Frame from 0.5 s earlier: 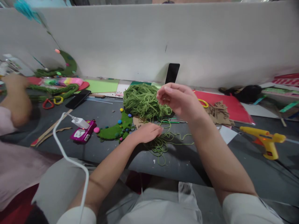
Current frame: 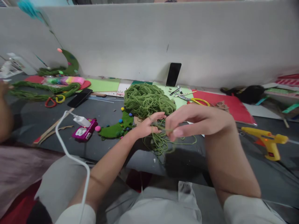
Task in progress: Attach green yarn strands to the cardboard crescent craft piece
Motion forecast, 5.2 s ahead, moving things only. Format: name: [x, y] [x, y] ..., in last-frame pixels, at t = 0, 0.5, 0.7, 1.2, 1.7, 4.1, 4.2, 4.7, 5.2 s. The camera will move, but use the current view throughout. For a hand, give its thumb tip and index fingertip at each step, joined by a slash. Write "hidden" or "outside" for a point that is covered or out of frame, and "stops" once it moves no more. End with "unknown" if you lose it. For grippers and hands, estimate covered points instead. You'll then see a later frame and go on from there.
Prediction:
loose green yarn strand: [161, 137] [159, 138] [158, 137] [162, 132] [164, 128] [165, 140] [159, 139] [158, 131] [155, 126]
left hand: [158, 130]/[165, 114] [147, 115]/[155, 108] [147, 108]/[148, 114] [172, 137]/[162, 143] [169, 137]/[165, 143] [156, 131]/[166, 120] [150, 120]/[160, 110] [169, 127]/[157, 137] [172, 136]/[161, 141]
right hand: [176, 136]/[176, 144] [171, 130]/[175, 132] [167, 128]/[168, 127] [152, 102]/[150, 110] [213, 65]/[199, 76] [197, 162]/[199, 163] [181, 146]/[186, 151] [149, 104]/[148, 118] [211, 81]/[200, 95]

